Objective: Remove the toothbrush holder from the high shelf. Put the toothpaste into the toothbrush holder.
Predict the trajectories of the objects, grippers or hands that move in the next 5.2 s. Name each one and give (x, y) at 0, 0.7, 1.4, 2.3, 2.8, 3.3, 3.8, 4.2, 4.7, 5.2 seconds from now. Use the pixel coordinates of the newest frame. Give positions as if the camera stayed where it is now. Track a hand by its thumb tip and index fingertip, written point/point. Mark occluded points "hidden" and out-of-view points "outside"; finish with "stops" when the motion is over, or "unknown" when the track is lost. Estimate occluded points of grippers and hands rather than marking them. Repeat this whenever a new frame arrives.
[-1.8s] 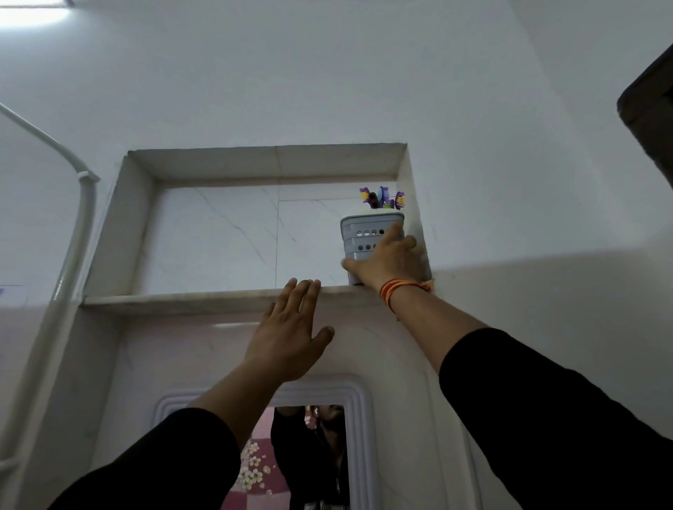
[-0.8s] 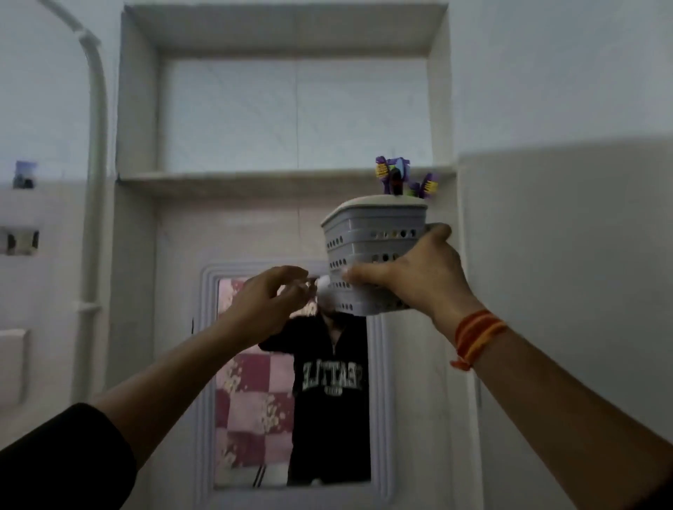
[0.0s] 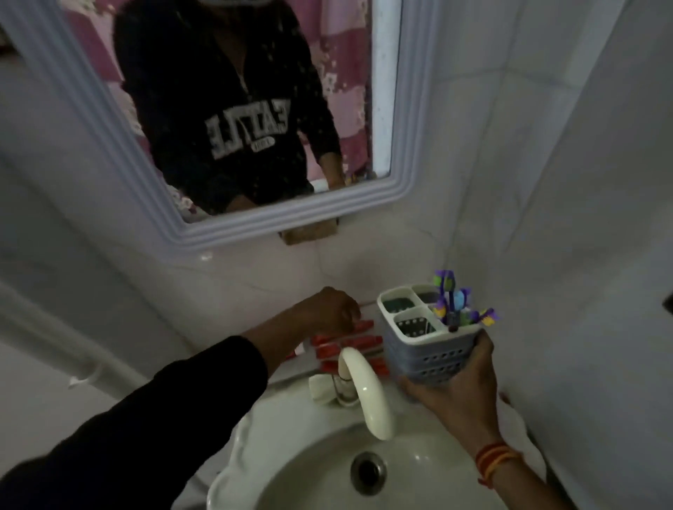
grey toothbrush holder with toothbrushes: (429, 336) (440, 386) (413, 374) (413, 368) (415, 371) (414, 367) (413, 366) (420, 371) (416, 365) (413, 366)
red toothpaste tube: (355, 367) (368, 357) (416, 330) (420, 340) (421, 340) (422, 340) (422, 341) (429, 338) (424, 340) (423, 341)
red toothpaste tube: (349, 345) hidden hidden (360, 333) (420, 335) (411, 338) stops
red toothpaste tube: (343, 331) hidden hidden hidden hidden (354, 329) (380, 308) (407, 380) (403, 391) (405, 393)
left hand: (353, 329)/(354, 322) (380, 362)/(363, 348) (435, 329)/(433, 316) (370, 339)/(353, 332) (411, 336)/(417, 325) (349, 337)/(346, 318) (385, 317)/(379, 303) (416, 374)/(408, 360) (350, 319)/(354, 308) (346, 321)/(341, 319)
right hand: (395, 385)/(453, 319) (405, 438)/(461, 394) (394, 420)/(427, 367) (400, 421)/(431, 360) (404, 420)/(427, 361) (410, 420)/(429, 363) (412, 422)/(427, 368) (417, 429)/(424, 372) (407, 420)/(426, 366) (406, 418)/(424, 365)

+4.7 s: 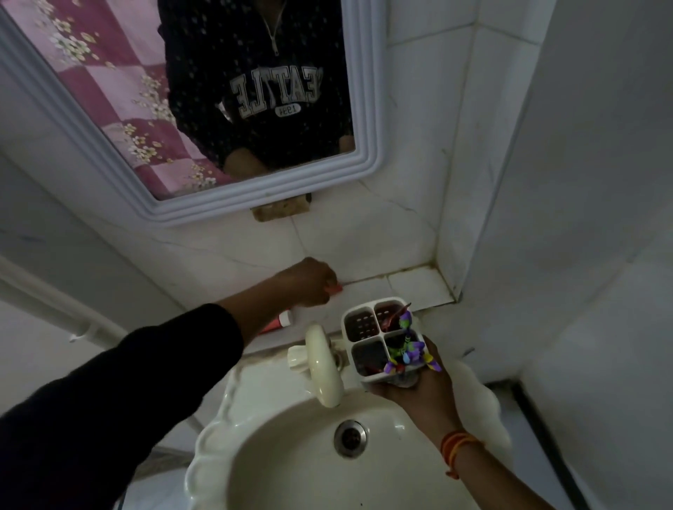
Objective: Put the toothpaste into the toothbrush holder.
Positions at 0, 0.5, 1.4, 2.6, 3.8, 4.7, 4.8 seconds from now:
red toothpaste tube: (324, 291) (332, 299) (368, 354) (364, 360) stops
red toothpaste tube: (271, 325) hidden hidden (301, 305) (355, 322) (361, 324) (363, 323)
red toothpaste tube: (256, 311) (256, 311) hidden hidden (268, 311) (345, 318) (351, 323)
left hand: (327, 294)/(334, 285) (329, 297)/(327, 294) (364, 344)/(376, 337) (329, 304)/(332, 280) (267, 320)/(271, 307) (345, 312)/(352, 302) (352, 312)/(358, 301)

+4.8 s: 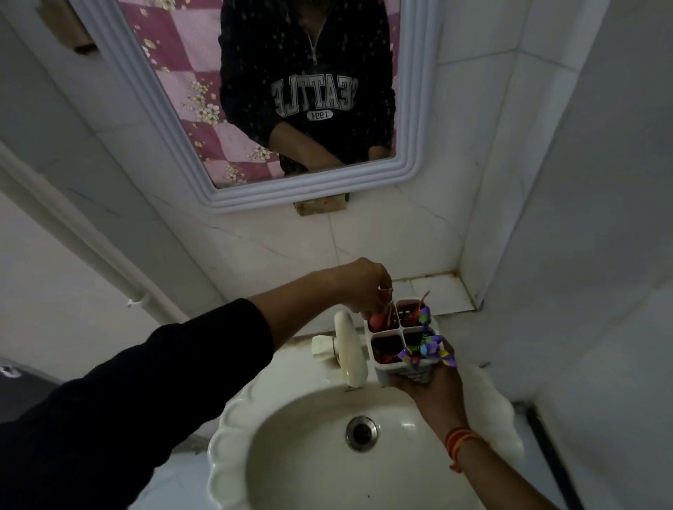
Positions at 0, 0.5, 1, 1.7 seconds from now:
grey toothbrush holder with toothbrushes: (403, 340) (401, 340) (402, 342) (434, 280)
red toothpaste tube: (414, 313) (413, 314) (413, 315) (443, 254)
red toothpaste tube: (407, 313) (406, 312) (405, 314) (435, 254)
red toothpaste tube: (387, 355) (385, 355) (386, 356) (419, 288)
red toothpaste tube: (383, 349) (381, 348) (381, 348) (414, 283)
red toothpaste tube: (387, 318) (388, 316) (388, 318) (417, 257)
red toothpaste tube: (377, 315) (379, 313) (377, 322) (407, 262)
left hand: (379, 306)/(384, 297) (379, 301)/(369, 300) (371, 318)/(369, 305) (403, 267)/(405, 265)
right hand: (386, 386)/(409, 344) (386, 383)/(414, 337) (388, 384)/(414, 339) (429, 312)/(445, 283)

